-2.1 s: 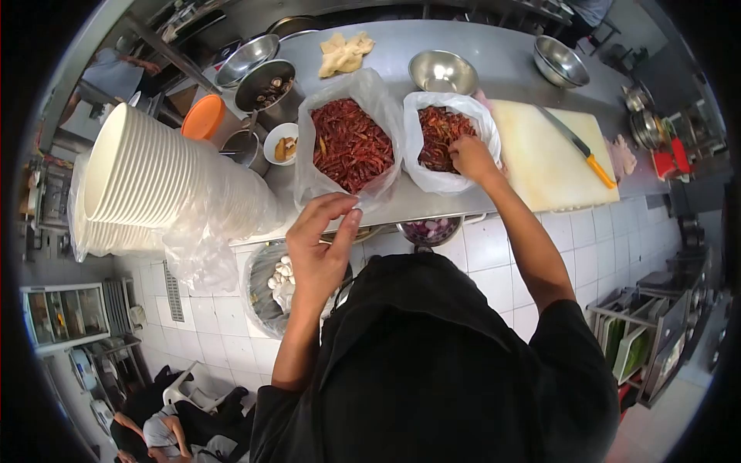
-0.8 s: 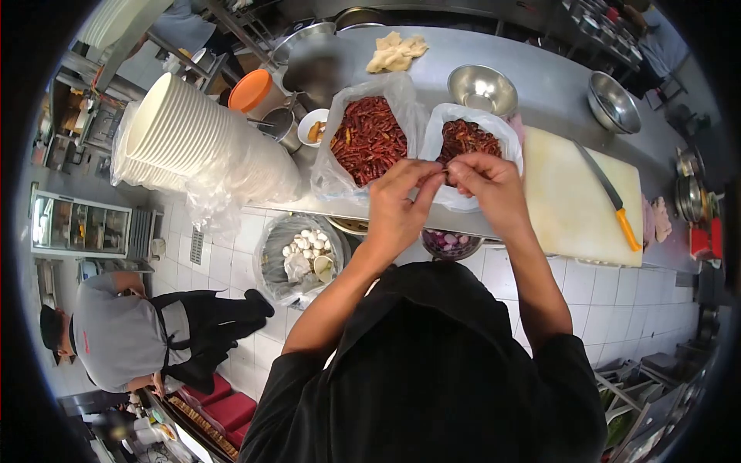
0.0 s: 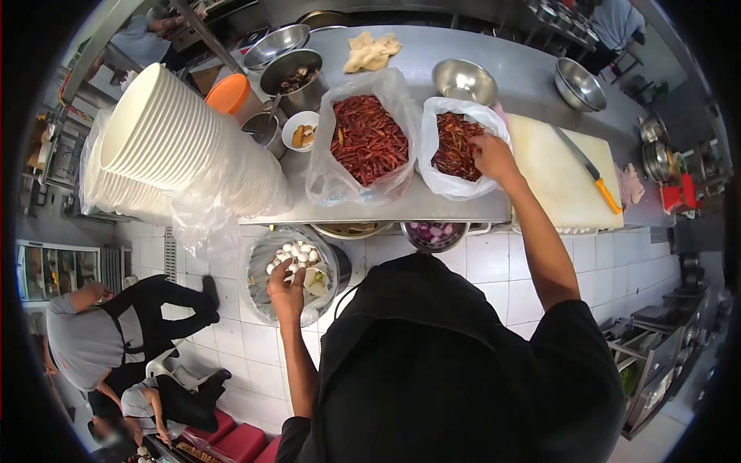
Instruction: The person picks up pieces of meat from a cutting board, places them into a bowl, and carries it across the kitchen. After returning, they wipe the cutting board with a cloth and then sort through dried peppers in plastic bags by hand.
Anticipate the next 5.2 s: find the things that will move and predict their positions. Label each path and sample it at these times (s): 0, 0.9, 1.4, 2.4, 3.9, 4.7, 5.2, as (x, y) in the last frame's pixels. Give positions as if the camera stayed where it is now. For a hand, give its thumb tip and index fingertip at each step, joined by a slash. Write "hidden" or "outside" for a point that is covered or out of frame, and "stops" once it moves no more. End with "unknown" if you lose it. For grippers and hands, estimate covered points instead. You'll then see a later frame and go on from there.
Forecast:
left hand: (303, 273)/(290, 260) (434, 190)/(436, 170) (429, 176)/(427, 167) (269, 158)/(257, 140) (356, 242)/(352, 230) (445, 118)/(440, 96) (448, 111)/(447, 107)
right hand: (478, 156)/(471, 143) (460, 172)/(450, 167) (445, 168)/(442, 164) (325, 232)/(318, 221) (464, 137)/(470, 126) (495, 117)/(493, 111) (513, 127)/(508, 119)

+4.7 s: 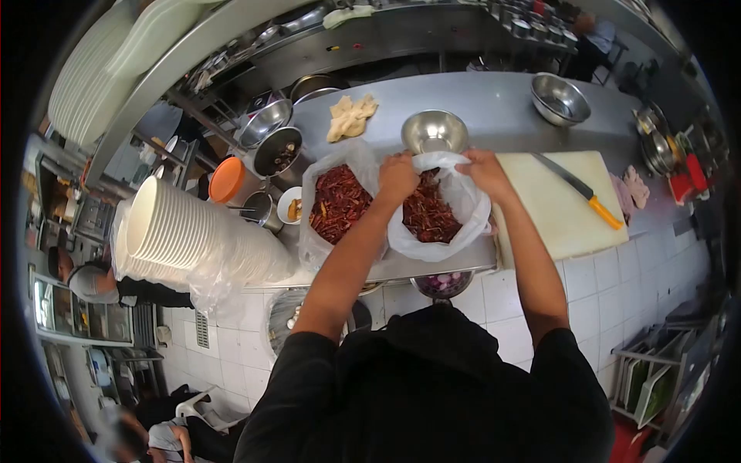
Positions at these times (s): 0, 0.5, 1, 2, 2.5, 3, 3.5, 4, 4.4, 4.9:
white plastic bag of dried chilies: (438, 208) (439, 213) (424, 212) (436, 208) (452, 210) (392, 224) stops
dried red chili: hidden hidden hidden hidden (457, 170) (384, 244) hidden hidden hidden hidden
left hand: (416, 176)/(408, 155) (405, 175)/(405, 171) (409, 215)/(412, 200) (381, 214)/(384, 200) (436, 204)/(443, 184) (377, 251)/(377, 242) (328, 219)/(321, 206) (247, 284)/(242, 276) (290, 294)/(288, 287) (378, 264)/(372, 250)
right hand: (458, 167)/(457, 160) (476, 173)/(471, 166) (446, 187)/(441, 180) (472, 169)/(466, 168) (470, 182)/(468, 182) (392, 250)/(397, 254) (384, 215)/(382, 210) (318, 314)/(319, 312) (443, 227)/(434, 222) (410, 237)/(408, 234)

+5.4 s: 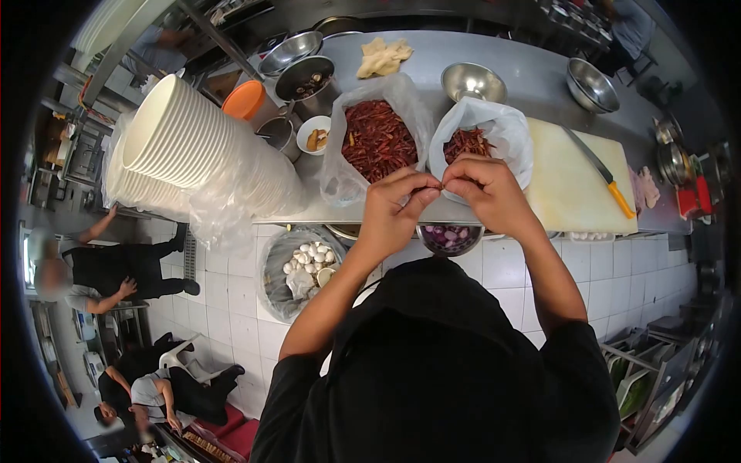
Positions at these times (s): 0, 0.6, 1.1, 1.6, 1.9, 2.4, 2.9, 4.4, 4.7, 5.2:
dried red chili: hidden hidden hidden hidden (465, 163) (444, 176) hidden hidden hidden hidden
dried red chili: hidden hidden hidden hidden hidden hidden hidden (490, 160) (452, 165) (428, 190)
left hand: (433, 194)/(433, 184) (336, 132)/(329, 115) (279, 215)/(269, 201) (336, 218)/(332, 206) (417, 203)/(413, 182) (445, 178)/(441, 162) (432, 175)/(432, 168) (325, 234)/(320, 222) (413, 214)/(409, 192) (420, 193)/(422, 184)
right hand: (450, 184)/(448, 182) (440, 165)/(436, 160) (422, 204)/(412, 196) (492, 172)/(486, 165) (475, 164)/(474, 160) (461, 179)/(460, 177) (466, 172)/(461, 169) (502, 165)/(500, 162) (477, 166)/(474, 162) (436, 192)/(429, 187)

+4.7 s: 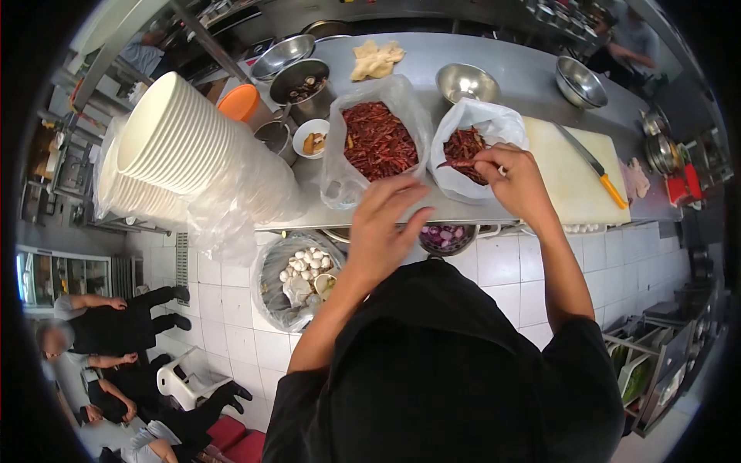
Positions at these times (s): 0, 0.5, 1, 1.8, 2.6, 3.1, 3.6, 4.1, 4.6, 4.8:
dried red chili: (460, 163) (441, 188) hidden hidden hidden hidden hidden hidden hidden hidden
dried red chili: hidden hidden hidden hidden hidden hidden (476, 152) (439, 149) (425, 155) (397, 148)
left hand: (428, 212)/(424, 191) (433, 191)/(435, 182) (368, 124)/(363, 111) (296, 258)/(294, 251) (340, 239)/(338, 231) (449, 171)/(446, 150) (443, 137)/(445, 126) (438, 156)/(434, 142) (420, 162)/(422, 153) (400, 151)/(403, 140)
right hand: (484, 164)/(481, 160) (449, 189)/(442, 185) (472, 162)/(470, 151) (474, 154)/(470, 149) (468, 138)/(466, 133) (493, 146)/(491, 147) (483, 152)/(479, 152) (445, 148)/(439, 152) (436, 160)/(431, 154) (437, 155)/(434, 152)

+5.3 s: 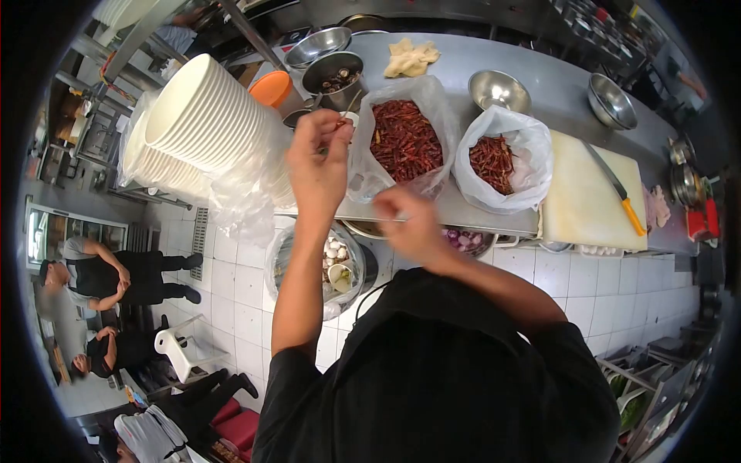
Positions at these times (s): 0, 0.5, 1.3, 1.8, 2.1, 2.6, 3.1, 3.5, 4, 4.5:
dried red chili: (338, 125) (354, 184) hidden hidden hidden hidden hidden hidden hidden hidden
dried red chili: hidden hidden hidden hidden hidden hidden hidden hidden (473, 173) (459, 180)
left hand: (347, 125)/(345, 115) (358, 191)/(356, 172) (409, 153)/(410, 148) (370, 106)/(366, 89) (320, 211)/(316, 201) (368, 225)/(367, 215) (384, 219)/(384, 209) (392, 222)/(390, 212) (461, 189)/(465, 170) (455, 183)/(458, 178)
right hand: (381, 211)/(375, 200) (382, 196)/(369, 188) (455, 160)/(446, 163) (327, 249)/(319, 231) (458, 190)/(453, 183) (504, 172)/(508, 176) (500, 171)/(504, 173) (502, 168)/(504, 167) (485, 177)/(484, 174) (468, 182)/(463, 183)

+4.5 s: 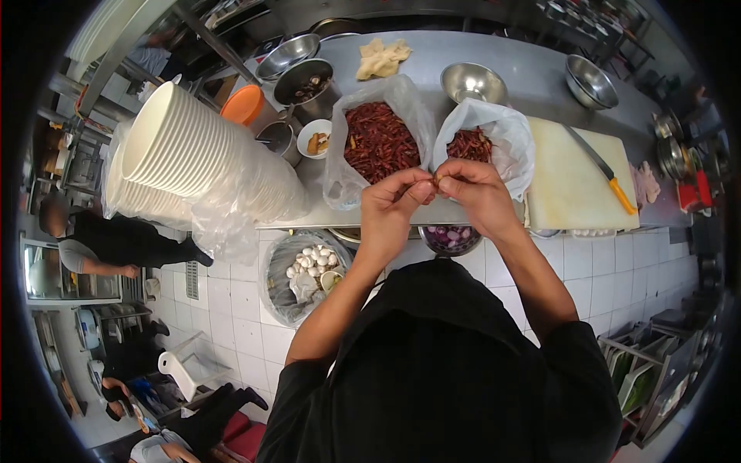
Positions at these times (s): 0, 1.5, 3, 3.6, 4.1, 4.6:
dried red chili: hidden hidden (457, 169) (389, 152) hidden hidden
left hand: (428, 184)/(431, 180) (343, 237)/(339, 228) (454, 171)/(456, 167) (401, 160)/(402, 149) (257, 167)/(246, 148) (329, 241)/(326, 233)
right hand: (442, 182)/(437, 184) (484, 168)/(485, 163) (468, 169)/(464, 164) (477, 155)/(473, 152) (322, 261)/(305, 256) (491, 171)/(493, 172)

